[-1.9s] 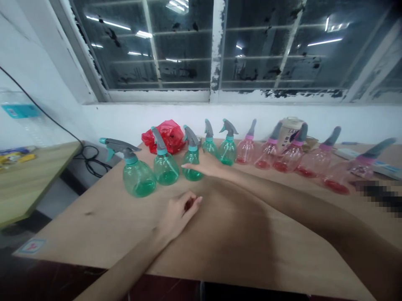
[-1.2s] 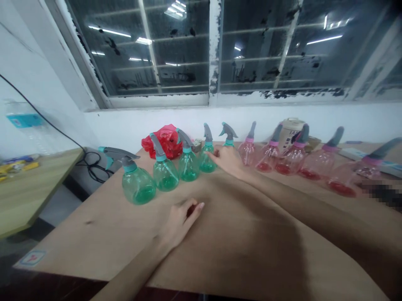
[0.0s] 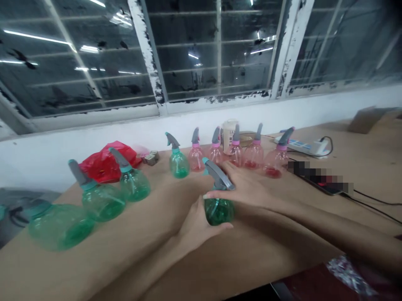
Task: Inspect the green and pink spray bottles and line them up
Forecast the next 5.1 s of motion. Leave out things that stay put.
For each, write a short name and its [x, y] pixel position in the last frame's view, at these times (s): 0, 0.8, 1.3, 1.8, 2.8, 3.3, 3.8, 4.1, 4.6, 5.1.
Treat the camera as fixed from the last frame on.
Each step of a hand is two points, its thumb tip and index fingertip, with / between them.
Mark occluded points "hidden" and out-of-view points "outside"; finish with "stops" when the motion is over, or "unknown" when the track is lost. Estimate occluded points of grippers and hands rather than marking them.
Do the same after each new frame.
green spray bottle: [218, 199] [213, 183] [215, 186] [215, 186] [217, 185] [216, 186] [215, 186] [216, 186] stops
left hand: [229, 225]/[215, 194] [223, 214]/[208, 184] [227, 218]/[209, 184] [225, 219]/[210, 184] [225, 217]/[209, 183] [226, 218]/[211, 187] [225, 218]/[211, 190] [225, 218]/[211, 190] stops
right hand: [208, 197]/[212, 178] [197, 177]/[196, 167] [203, 175]/[203, 173] [202, 177]/[202, 168] stops

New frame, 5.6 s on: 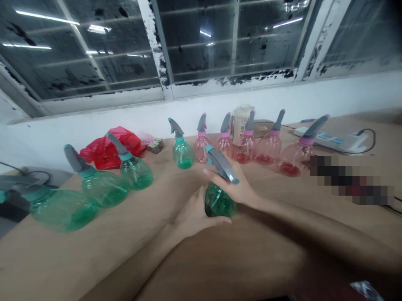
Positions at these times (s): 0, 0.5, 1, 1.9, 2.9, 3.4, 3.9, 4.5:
green spray bottle: [220, 191] [220, 191] [220, 191] [220, 192] [174, 169] [163, 165] [161, 161] [159, 157]
left hand: [230, 222]/[215, 185] [229, 221]/[215, 183] [230, 222]/[216, 184] [230, 223]/[216, 182] [179, 188]/[163, 173] [168, 196]/[168, 193] [172, 198]/[174, 195] [172, 197]/[174, 195]
right hand: [208, 172]/[208, 163] [208, 172]/[209, 169] [206, 173]/[206, 162] [204, 173]/[206, 168] [162, 180]/[174, 159] [148, 173]/[166, 155] unknown

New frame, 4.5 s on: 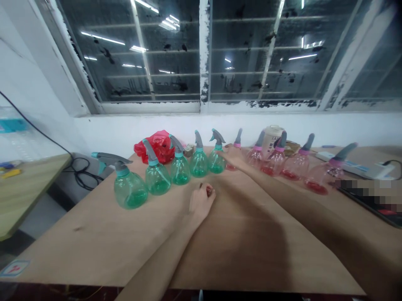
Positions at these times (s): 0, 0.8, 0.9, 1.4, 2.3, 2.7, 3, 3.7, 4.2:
green spray bottle: [217, 156] [253, 188] [265, 192] [275, 186] [266, 180] stops
left hand: [212, 192]/[213, 190] [254, 209]/[236, 180] [273, 216]/[258, 185] [283, 209]/[266, 182] [276, 201]/[255, 177] stops
right hand: [217, 151]/[225, 149] [255, 188]/[260, 185] [270, 195]/[267, 186] [269, 168]/[265, 157] [260, 163]/[255, 155] [260, 161]/[258, 161] stops

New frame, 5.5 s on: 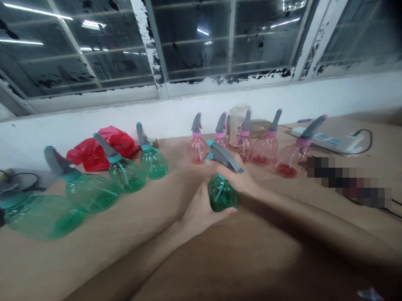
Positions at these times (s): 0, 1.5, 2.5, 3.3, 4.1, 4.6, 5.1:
green spray bottle: [223, 183] [224, 184] [224, 184] [223, 185] [224, 185] [223, 185] [203, 176]
right hand: [209, 164]/[205, 159] [210, 164]/[207, 160] [208, 165]/[211, 164] [209, 166]/[206, 159] [210, 165]/[211, 164] [208, 165]/[209, 160] [203, 186]/[207, 165]

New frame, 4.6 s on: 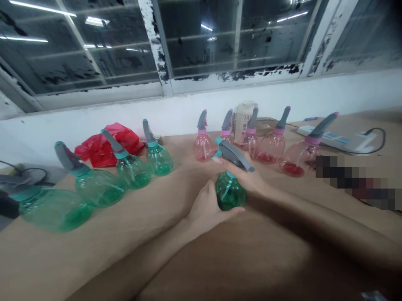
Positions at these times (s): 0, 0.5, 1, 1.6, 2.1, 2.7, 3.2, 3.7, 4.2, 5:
green spray bottle: [231, 182] [214, 170] [189, 161] [183, 154] [180, 150] [178, 147] stops
pink spray bottle: [203, 141] [203, 141] [203, 141] [203, 141] [203, 141] [203, 141] [203, 141] [203, 141] [200, 147] [214, 181]
right hand: [216, 162]/[216, 157] [209, 183]/[213, 162] [181, 173]/[197, 150] [176, 164]/[190, 147] unknown

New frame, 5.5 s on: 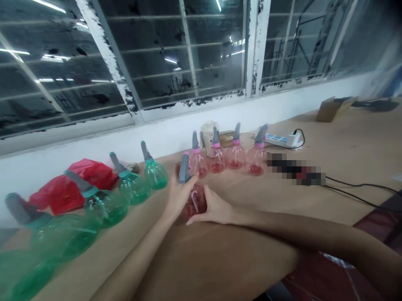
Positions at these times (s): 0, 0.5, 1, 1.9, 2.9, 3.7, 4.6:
pink spray bottle: [193, 196] [196, 189] [193, 192] [193, 206] [188, 211] [192, 210] [191, 209]
left hand: [196, 175]/[190, 167] [200, 178]/[197, 183] [199, 175]/[198, 175] [204, 184]/[202, 179] [205, 188]/[205, 181] [204, 187]/[204, 187] [204, 186]/[203, 181]
right hand: [191, 225]/[194, 187] [194, 222]/[200, 188] [194, 223]/[200, 191] [198, 242]/[187, 196] [200, 251]/[188, 194] [203, 246]/[194, 195] [202, 250]/[189, 202]

